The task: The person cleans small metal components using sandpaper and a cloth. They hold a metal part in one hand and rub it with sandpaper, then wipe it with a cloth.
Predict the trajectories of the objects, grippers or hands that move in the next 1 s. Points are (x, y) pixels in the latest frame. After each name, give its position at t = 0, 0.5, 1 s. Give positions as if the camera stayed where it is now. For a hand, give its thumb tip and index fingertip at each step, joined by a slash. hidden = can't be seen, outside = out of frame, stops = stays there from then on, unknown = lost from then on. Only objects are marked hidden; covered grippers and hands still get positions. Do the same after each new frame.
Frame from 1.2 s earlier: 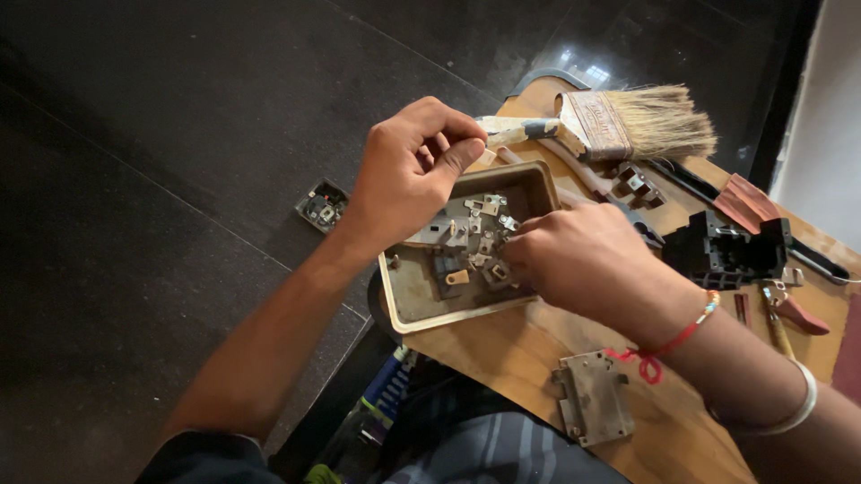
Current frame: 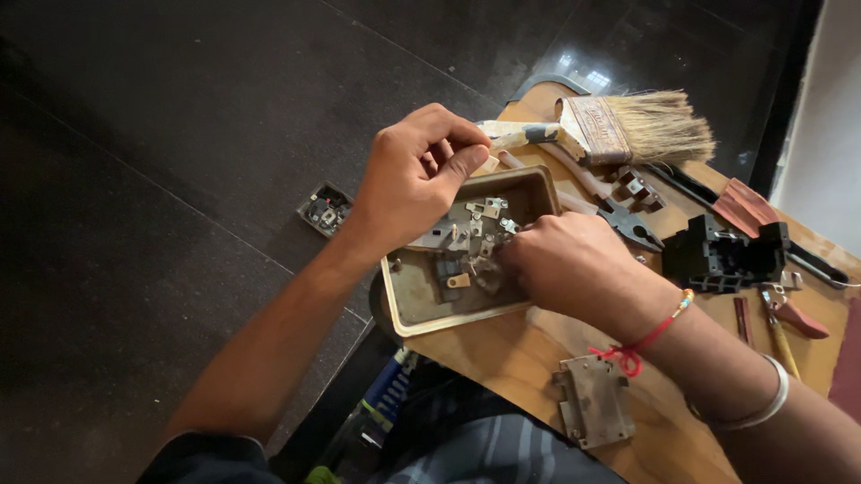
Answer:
small metal contact piece: (503, 247) (604, 178) (496, 213)
right hand: (528, 274)/(528, 275) (611, 191)/(598, 197) (503, 215)/(501, 214)

